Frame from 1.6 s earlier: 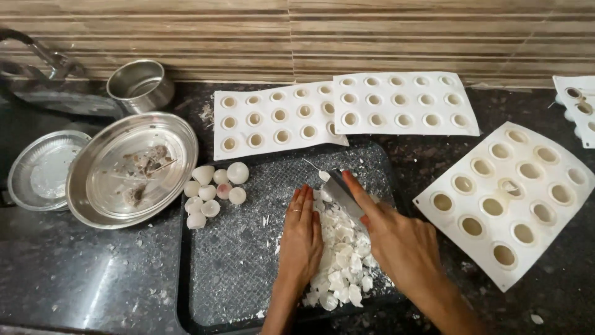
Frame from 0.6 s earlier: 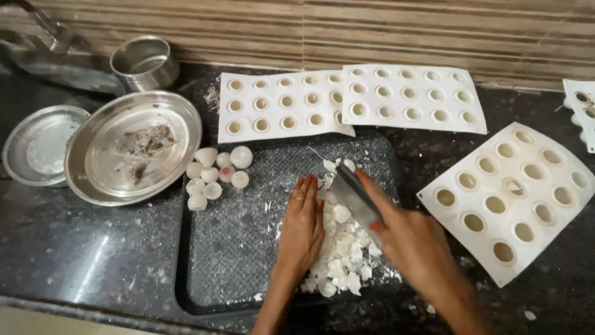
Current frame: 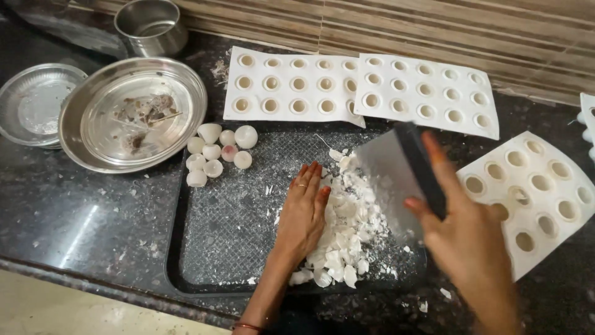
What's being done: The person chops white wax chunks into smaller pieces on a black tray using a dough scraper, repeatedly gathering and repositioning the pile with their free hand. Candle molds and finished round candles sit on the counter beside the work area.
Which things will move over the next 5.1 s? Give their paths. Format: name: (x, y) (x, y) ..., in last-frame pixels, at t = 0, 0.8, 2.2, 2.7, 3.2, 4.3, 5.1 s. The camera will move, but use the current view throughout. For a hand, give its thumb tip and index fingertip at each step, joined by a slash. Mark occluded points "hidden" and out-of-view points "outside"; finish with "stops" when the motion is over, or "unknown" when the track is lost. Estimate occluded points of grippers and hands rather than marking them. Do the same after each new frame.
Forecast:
steel dough scraper with black handle: (400, 181) (374, 170) (432, 140) (425, 146) (425, 150) (435, 192) (464, 191)
left hand: (325, 184)/(316, 163) (323, 186)/(313, 164) (323, 187)/(312, 166) (323, 187)/(311, 165) (323, 189)/(313, 166) (351, 191)/(356, 182) (377, 141)/(381, 129)
right hand: (409, 201)/(436, 145) (389, 195)/(391, 138) (432, 169)/(462, 89) (427, 175)/(454, 103) (431, 176)/(466, 98) (435, 208)/(484, 150) (467, 203)/(529, 158)

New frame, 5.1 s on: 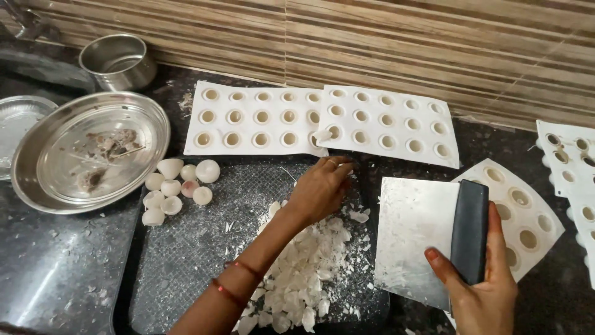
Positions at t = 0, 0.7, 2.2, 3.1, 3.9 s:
steel dough scraper with black handle: (428, 240) (420, 233) (421, 252) (393, 193) (297, 234)
small white wax chunk: (323, 136) (334, 129) hidden hidden hidden
left hand: (346, 182)/(350, 170) (331, 140)/(338, 128) (339, 228)/(351, 231) (304, 328)/(261, 261) (309, 333)/(271, 262)
right hand: (430, 253)/(489, 208) (426, 247)/(476, 198) (426, 275)/(477, 217) (389, 216)/(440, 155) (319, 259)/(316, 204)

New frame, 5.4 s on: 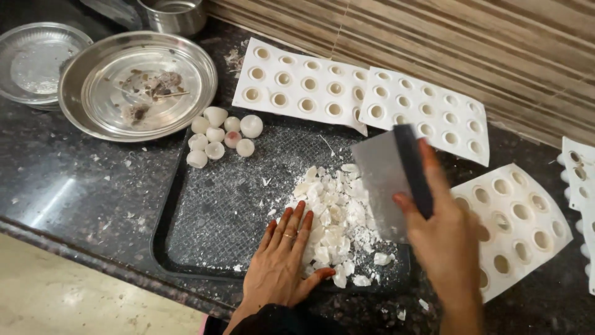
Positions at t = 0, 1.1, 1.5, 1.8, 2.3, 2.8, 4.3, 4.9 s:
steel dough scraper with black handle: (390, 181) (378, 185) (387, 181) (435, 168) (388, 182) (359, 183) (431, 156) (363, 174)
left hand: (335, 272)/(306, 211) (337, 273)/(307, 214) (336, 272)/(308, 213) (335, 271)/(308, 213) (335, 272)/(307, 215) (335, 273)/(308, 215) (312, 247)/(291, 210) (313, 244)/(294, 208)
right hand: (397, 200)/(432, 147) (386, 200)/(402, 145) (406, 194)/(433, 142) (440, 190)/(486, 131) (397, 198)/(412, 144) (370, 214)/(376, 162) (415, 181)/(490, 165) (371, 191)/(387, 142)

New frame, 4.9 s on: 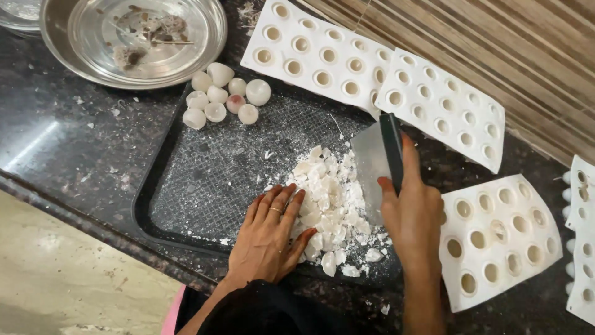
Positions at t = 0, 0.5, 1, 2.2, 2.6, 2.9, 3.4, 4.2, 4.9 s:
steel dough scraper with black handle: (377, 166) (377, 175) (378, 197) (358, 232) (403, 242) (415, 250) (467, 270) (454, 264) (403, 227)
pile of white wax chunks: (330, 205) (330, 205) (320, 207) (310, 197) (323, 200) (324, 204) (316, 193) (317, 192) (312, 184)
left hand: (314, 230)/(299, 191) (311, 231)/(299, 191) (308, 234)/(306, 191) (294, 227)/(298, 174) (307, 277)/(333, 226) (301, 247)/(329, 227) (337, 276)/(362, 257) (329, 250)/(346, 249) (305, 232)/(336, 233)
right hand: (383, 184)/(409, 135) (383, 190)/(411, 145) (378, 218)/(417, 172) (358, 251)/(409, 238) (396, 258)/(448, 254) (408, 264)/(465, 265) (458, 285)/(515, 290) (447, 278)/(498, 280) (398, 246)/(444, 237)

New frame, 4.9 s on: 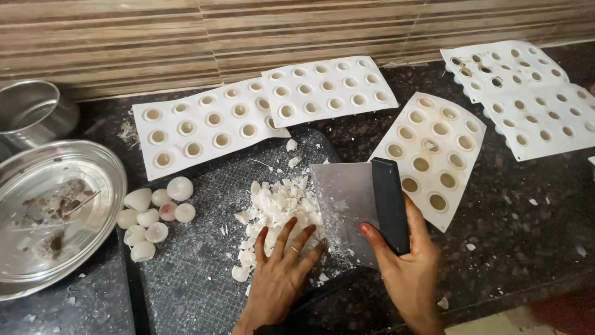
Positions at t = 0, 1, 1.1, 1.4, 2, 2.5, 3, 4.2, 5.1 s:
steel dough scraper with black handle: (359, 209) (362, 209) (365, 210) (381, 201) (341, 178) (379, 146) (336, 181) (337, 187) (350, 174)
pile of white wax chunks: (279, 219) (282, 220) (284, 222) (289, 221) (297, 218) stops
left hand: (300, 264)/(322, 245) (292, 268)/(306, 253) (289, 269)/(304, 255) (298, 274)/(280, 230) (306, 282)/(274, 232) (303, 279)/(278, 233) (304, 275)/(277, 231) (307, 269)/(284, 230) (307, 263)/(286, 228)
right hand: (365, 226)/(390, 194) (369, 224)/(393, 193) (372, 223)/(398, 189) (384, 214)/(421, 172) (352, 185)/(348, 133) (389, 168)/(414, 101) (349, 188)/(343, 141) (350, 199)/(342, 155) (364, 187)/(360, 136)

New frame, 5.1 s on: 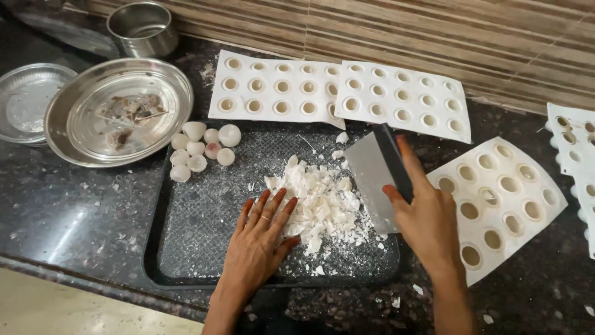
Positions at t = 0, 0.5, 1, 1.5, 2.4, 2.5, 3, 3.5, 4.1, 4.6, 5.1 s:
steel dough scraper with black handle: (377, 174) (373, 171) (406, 148) (407, 160) (327, 186) (330, 175) (334, 173) (403, 143) (381, 155) (359, 192) (366, 198)
pile of white wax chunks: (316, 202) (316, 202) (316, 202) (316, 202) (299, 208) (300, 202) (312, 205) stops
left hand: (299, 238)/(294, 196) (299, 240)/(293, 197) (299, 238)/(293, 195) (298, 237)/(293, 196) (297, 239)/(291, 196) (298, 241)/(291, 197) (299, 239)/(293, 196) (297, 236)/(291, 195) (295, 238)/(290, 196) (306, 291)/(310, 249) unknown
right hand: (386, 194)/(404, 141) (386, 182)/(395, 133) (414, 174)/(462, 118) (414, 181)/(458, 124) (336, 203)/(350, 154) (339, 194)/(352, 144) (347, 197)/(351, 154) (405, 163)/(464, 110) (382, 181)/(417, 126) (363, 204)/(388, 157) (369, 209)/(402, 163)

